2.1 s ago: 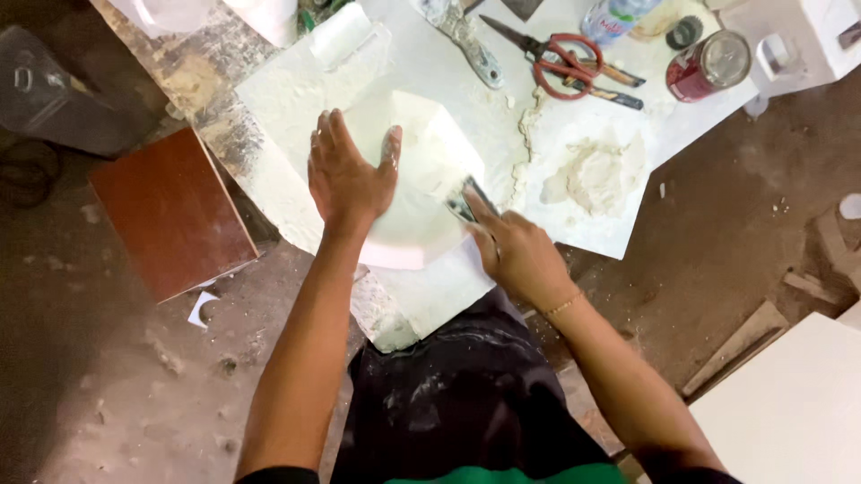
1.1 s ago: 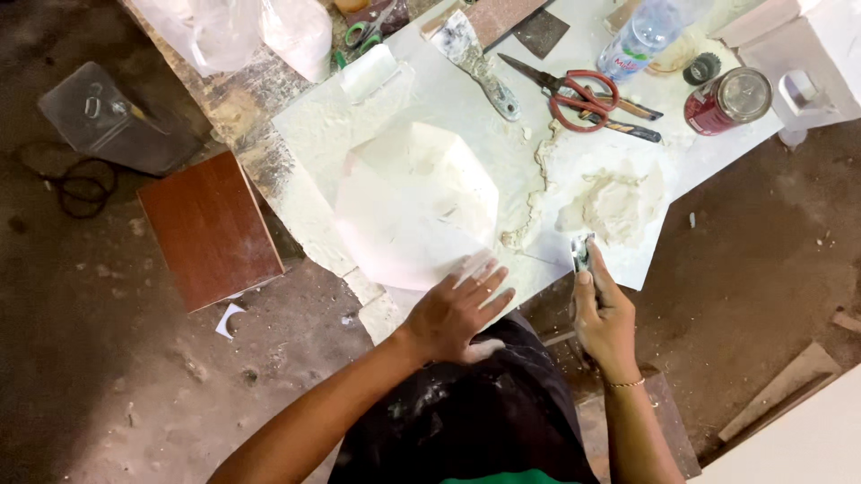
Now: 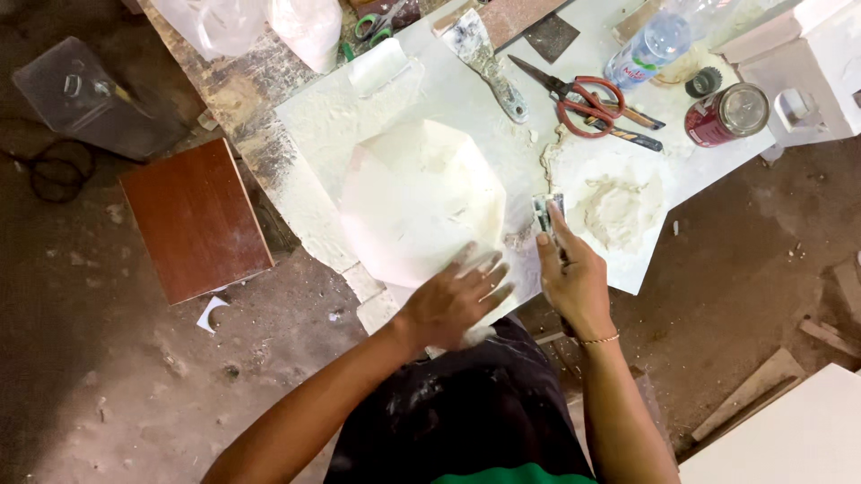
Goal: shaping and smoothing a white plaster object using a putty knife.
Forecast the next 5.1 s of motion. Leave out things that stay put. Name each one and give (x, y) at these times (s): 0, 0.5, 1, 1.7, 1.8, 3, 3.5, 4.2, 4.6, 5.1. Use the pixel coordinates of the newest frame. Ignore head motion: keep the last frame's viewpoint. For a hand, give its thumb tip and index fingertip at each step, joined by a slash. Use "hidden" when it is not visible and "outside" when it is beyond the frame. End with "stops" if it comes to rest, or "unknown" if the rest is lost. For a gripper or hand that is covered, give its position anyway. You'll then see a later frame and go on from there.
plaster-stained putty knife with dark blade: (554, 233) (504, 229) (578, 219) (550, 229) (546, 225) (504, 236) (500, 270) (421, 344) (386, 384) (316, 409)
plaster-coated putty knife with gray handle: (488, 69) (488, 69) (488, 69) (488, 69) (488, 69) (488, 69) (488, 69) (515, 86) (345, 285) (305, 399)
left hand: (498, 312)/(513, 268) (469, 272)/(465, 247) (505, 291)/(505, 242) (485, 254)/(487, 187) (495, 308)/(514, 253) (435, 201)/(423, 151) (514, 286)/(509, 252) (432, 365)/(410, 338) (407, 402)/(373, 377) (298, 410)/(291, 374)
right hand: (544, 240)/(549, 209) (494, 245)/(492, 213) (561, 225)/(571, 188) (539, 237)/(546, 201) (538, 236)/(545, 200) (503, 250)/(500, 218) (521, 256)/(526, 218) (510, 125)/(508, 81) (373, 313)/(345, 283) (323, 439)/(301, 382)

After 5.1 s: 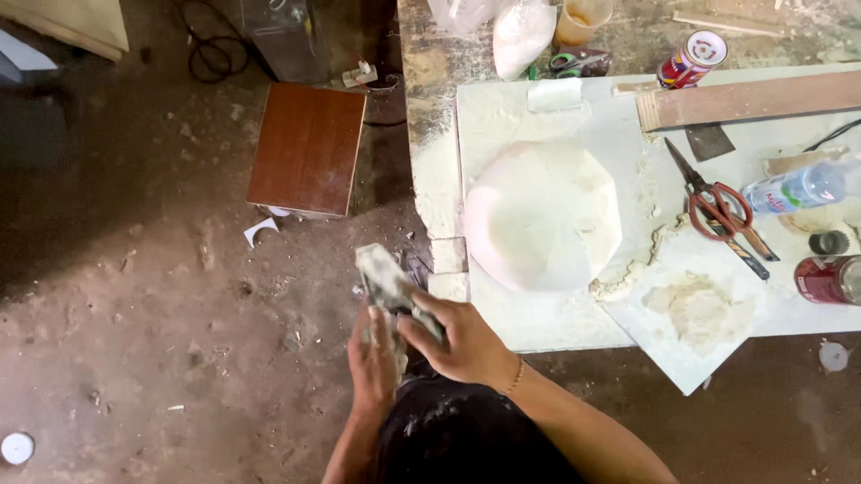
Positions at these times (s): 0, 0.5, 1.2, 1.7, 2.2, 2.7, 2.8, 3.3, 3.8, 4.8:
plaster-stained putty knife with dark blade: (381, 320) (415, 310) (375, 257) (383, 274) (342, 281) (391, 290) (424, 315) (413, 311) (752, 378) (787, 370)
plaster-coated putty knife with gray handle: (401, 296) (421, 249) (453, 268) (428, 289) (401, 286) (416, 280) (430, 252) (504, 301) (506, 312) (506, 312)
left hand: (374, 309)/(371, 283) (404, 321)/(418, 324) (385, 270)/(372, 258) (404, 305)/(388, 278) (362, 302)/(343, 276) (395, 323)/(383, 280) (410, 342)/(408, 298) (416, 336)/(412, 323) (602, 360)/(600, 335) (641, 324)/(628, 289)
right hand: (404, 332)/(398, 284) (435, 264)/(417, 243) (457, 286)/(451, 257) (438, 297)/(429, 269) (424, 323)/(408, 283) (433, 314)/(416, 273) (447, 290)/(436, 260) (516, 324)/(528, 303) (739, 384)/(737, 361) (794, 387)/(784, 357)

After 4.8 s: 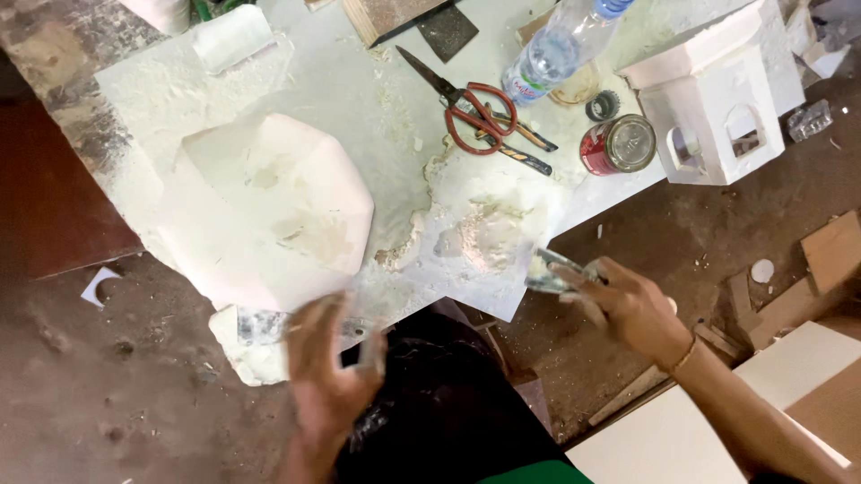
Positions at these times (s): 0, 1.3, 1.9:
plaster-stained putty knife with dark blade: (568, 278) (554, 238) (564, 271)
right hand: (579, 292)/(560, 269) (567, 250)/(548, 233) (566, 279)/(548, 251)

